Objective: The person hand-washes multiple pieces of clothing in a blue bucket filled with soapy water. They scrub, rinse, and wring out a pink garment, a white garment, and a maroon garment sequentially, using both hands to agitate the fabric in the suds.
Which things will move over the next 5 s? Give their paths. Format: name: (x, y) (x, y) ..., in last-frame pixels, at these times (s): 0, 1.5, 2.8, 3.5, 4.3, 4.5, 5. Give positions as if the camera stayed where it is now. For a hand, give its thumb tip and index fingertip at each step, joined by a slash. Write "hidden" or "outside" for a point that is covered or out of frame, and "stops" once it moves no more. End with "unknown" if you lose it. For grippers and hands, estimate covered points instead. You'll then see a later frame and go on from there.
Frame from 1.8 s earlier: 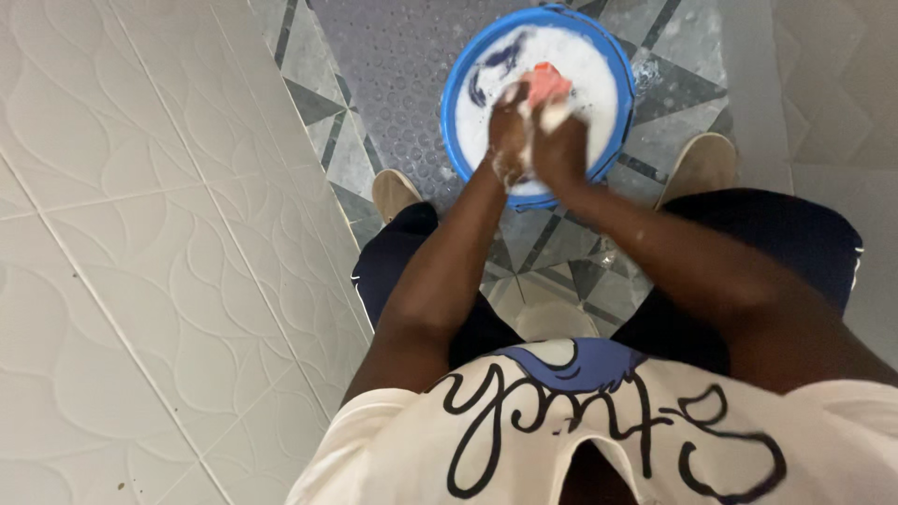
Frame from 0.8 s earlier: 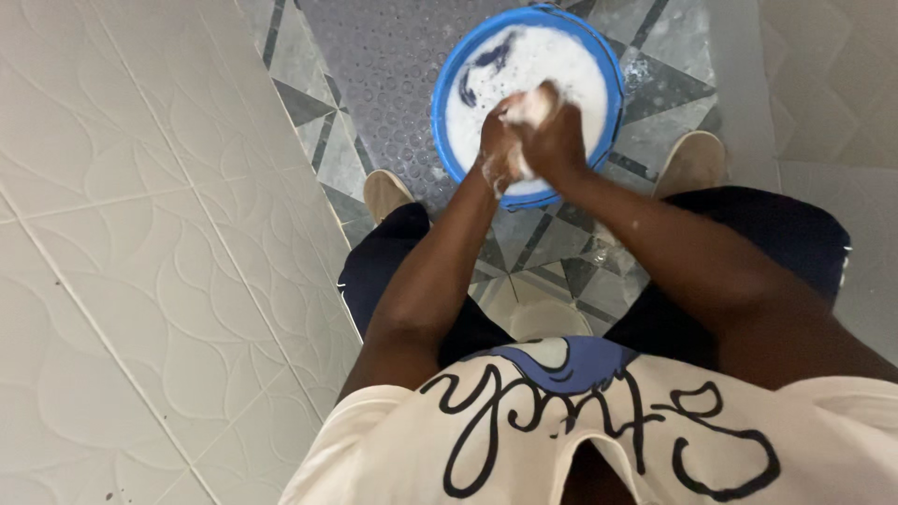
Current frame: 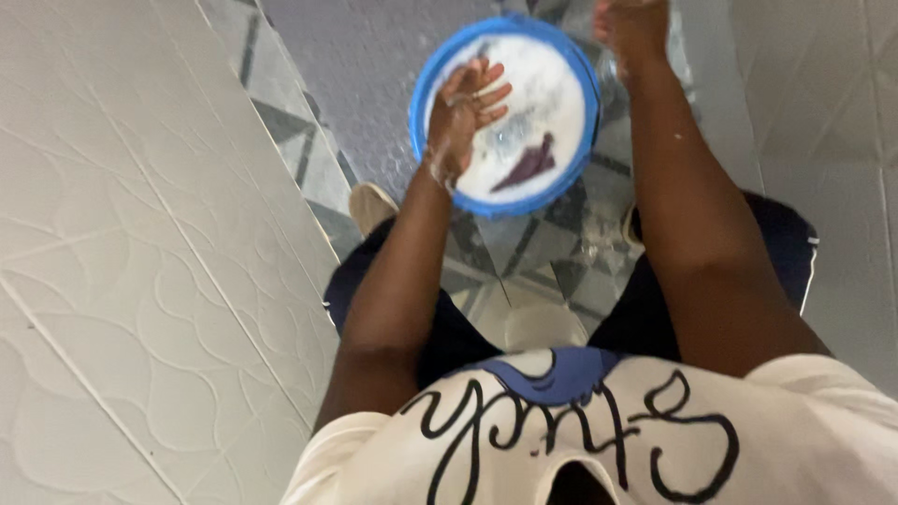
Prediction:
maroon garment: (528, 164) hidden (493, 124) (510, 136) (550, 156) (513, 109) (494, 119)
left hand: (470, 65)/(484, 57) (494, 99)/(483, 94) (483, 88)/(505, 106) (495, 97)/(522, 115) (539, 124)/(555, 122) (483, 108)/(492, 96) (483, 102)/(517, 121)
right hand: outside/(592, 5) (479, 173)/(481, 171) (485, 189)/(478, 168) (514, 107)/(517, 99) (548, 78)/(543, 83) (520, 85)/(525, 82) (486, 153)/(493, 150)

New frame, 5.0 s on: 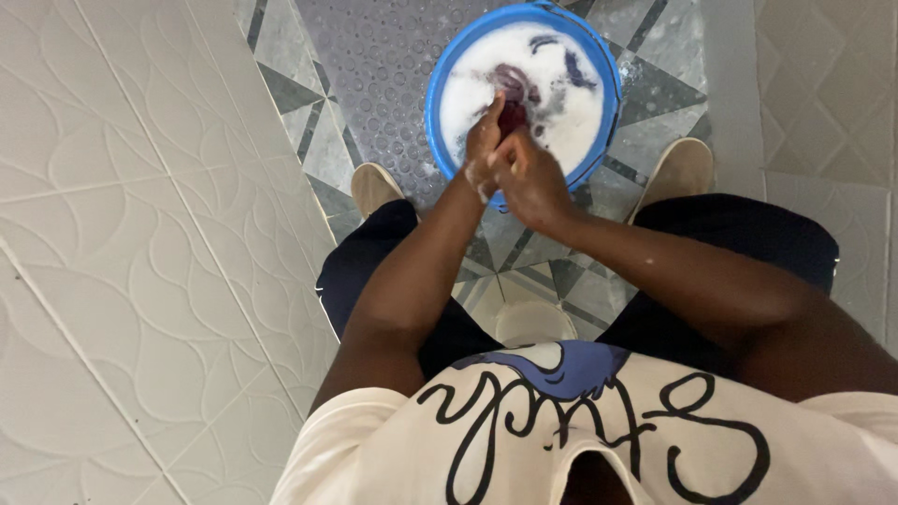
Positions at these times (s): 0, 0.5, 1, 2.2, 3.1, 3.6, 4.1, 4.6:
maroon garment: (512, 115) (538, 155) (515, 94) (534, 91) (548, 105) (555, 97) (513, 125) (520, 121)
pale yellow soap bar: hidden hidden (514, 158) (612, 59) (585, 106) (626, 127) (611, 135) (598, 143)
left hand: (500, 98)/(532, 119) (539, 112)/(559, 121) (535, 121)/(546, 121) (450, 52)/(481, 52) (532, 103)/(534, 54) (510, 83)/(505, 28) (492, 67)/(493, 53) (487, 69)/(485, 97)
right hand: (504, 149)/(510, 146) (545, 96)/(542, 90) (502, 143)/(517, 123) (572, 78)/(564, 65) (559, 133)/(539, 103) (597, 125)/(544, 82) (534, 195)/(508, 151) (559, 125)/(531, 84)

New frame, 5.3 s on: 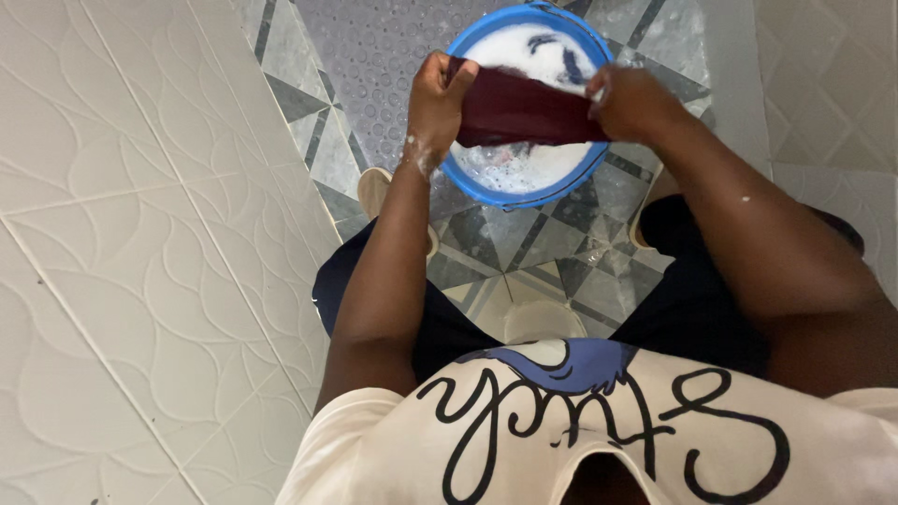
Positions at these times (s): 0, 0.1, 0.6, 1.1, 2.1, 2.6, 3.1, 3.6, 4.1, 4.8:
maroon garment: (522, 109) (511, 98) (505, 110) (499, 117) (561, 67) (474, 134) (521, 95) (535, 82) (505, 104) (495, 83)
left hand: (476, 68)/(466, 82) (471, 60)/(462, 73) (456, 89)/(472, 72) (470, 85)/(484, 95) (503, 86)/(530, 92) (460, 64)/(481, 71) (496, 75)/(521, 74) (522, 110)/(523, 90) (510, 96)/(522, 73) (495, 67)/(552, 51)
right hand: (593, 109)/(590, 92) (587, 129)/(580, 111) (576, 79)/(560, 76) (559, 87)/(561, 100) (536, 134)/(530, 99) (509, 211)/(489, 181) (557, 67)/(545, 80) (543, 98)/(548, 51) (492, 216)/(473, 139) (527, 58)/(529, 12)

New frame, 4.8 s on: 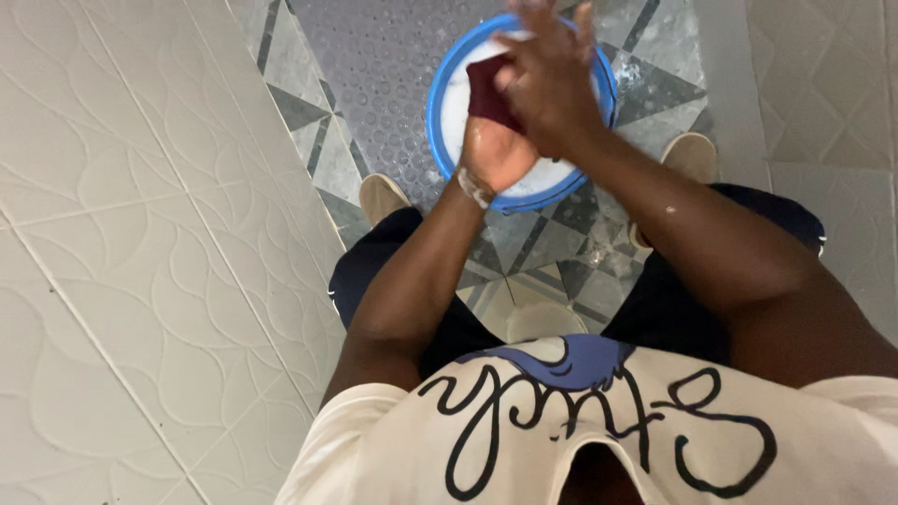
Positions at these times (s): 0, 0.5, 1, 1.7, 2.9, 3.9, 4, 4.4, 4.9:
maroon garment: (490, 93) (506, 95) (506, 83) (531, 106) (563, 150) (541, 116) (540, 135) (522, 124) (518, 140)
pale yellow soap bar: hidden (546, 55) (528, 104) (503, 168) hidden (610, 68) (628, 51) (564, 143) (503, 201)
left hand: (489, 77)/(544, 61) (479, 75)/(546, 61) (450, 78)/(514, 59) (531, 135)/(543, 128) (540, 117)/(561, 126) (501, 105)/(524, 89) (512, 117)/(535, 90) (501, 106)/(513, 87) (499, 119)/(526, 130)
right hand: (519, 68)/(519, 25) (523, 66)/(532, 24) (575, 61)/(573, 59) (486, 154)/(492, 147) (552, 81)/(545, 97) (584, 91)/(580, 64) (597, 55)/(602, 48) (535, 104)/(520, 108) (486, 196)/(491, 167)

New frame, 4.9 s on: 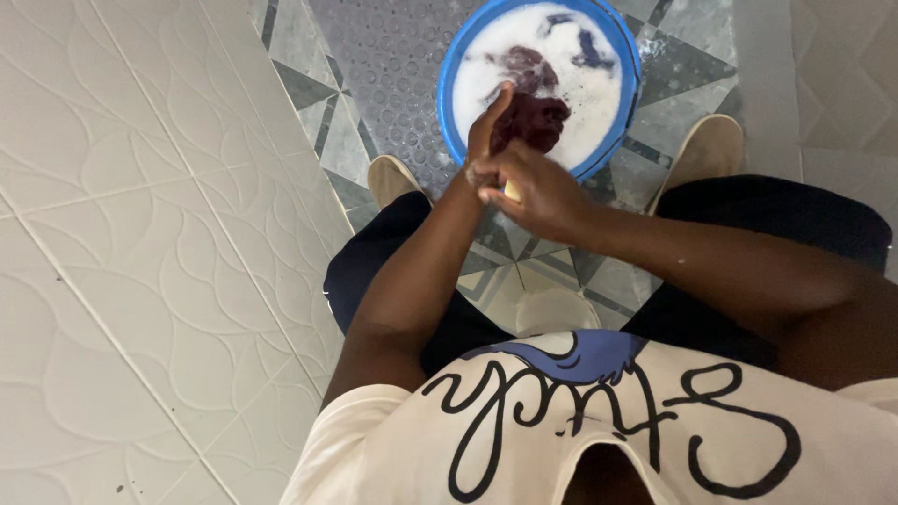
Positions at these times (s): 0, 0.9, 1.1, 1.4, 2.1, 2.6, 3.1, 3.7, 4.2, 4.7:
maroon garment: (529, 123) (554, 146) (556, 124) (551, 109) (546, 81) (551, 105) (529, 103) (524, 109) (512, 89) (562, 83)
pale yellow soap bar: (512, 189) (579, 144) (591, 136) (592, 128) (597, 100) (603, 108) (608, 113) (569, 130) (529, 104) hidden
left hand: (509, 100)/(536, 112) (550, 96)/(563, 117) (548, 80)/(555, 89) (523, 69)/(541, 73) (520, 77)/(514, 75) (540, 72)/(558, 83) (526, 104)/(532, 107) (506, 120)/(510, 122) (483, 78)/(541, 78) (497, 69)/(554, 55)
right hand: (494, 184)/(500, 153) (570, 66)/(554, 82) (579, 67)/(558, 89) (567, 82)/(557, 84) (586, 32)/(547, 67) (571, 81)/(560, 78) (583, 91)/(581, 79) (552, 118)/(557, 108) (522, 87)/(527, 67) (544, 89)/(564, 57)

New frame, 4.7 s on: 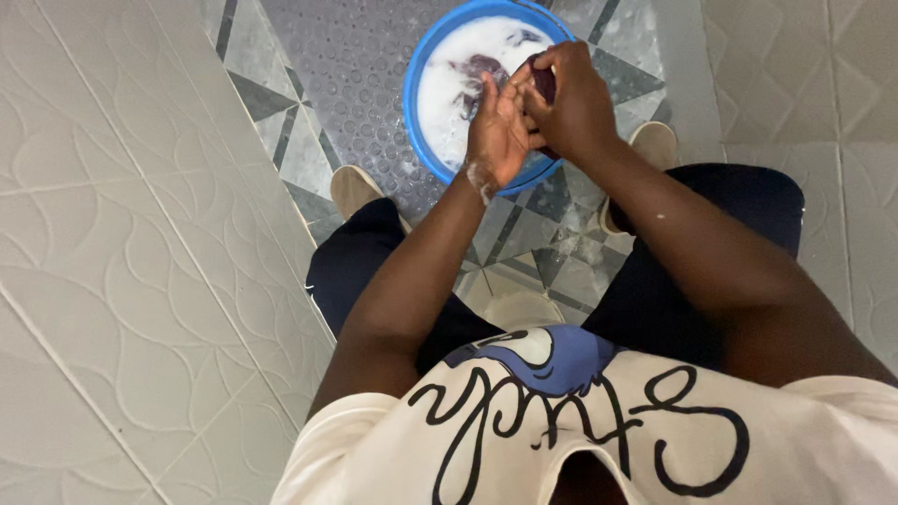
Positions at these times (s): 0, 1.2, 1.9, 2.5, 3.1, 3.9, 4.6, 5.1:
maroon garment: (543, 87) (559, 53) (478, 66) (485, 46) (474, 63) (471, 82) (509, 75) (517, 52)
pale yellow soap bar: hidden hidden (509, 162) (506, 52) (508, 64) (511, 80) (561, 8) (603, 7)
left hand: (478, 73)/(531, 60) (534, 63)/(537, 30) (458, 41)/(492, 16) (472, 56)/(545, 13) (465, 54)/(553, 18) (468, 76)/(545, 46) (459, 63)/(546, 39) (445, 47)/(530, 15)
right hand: (525, 93)/(545, 62) (554, 42)/(576, 26) (482, 166)/(486, 139) (494, 67)/(501, 17) (498, 56)/outside (495, 88)/(503, 38) (541, 24)/outside (583, 18)/(588, 9)

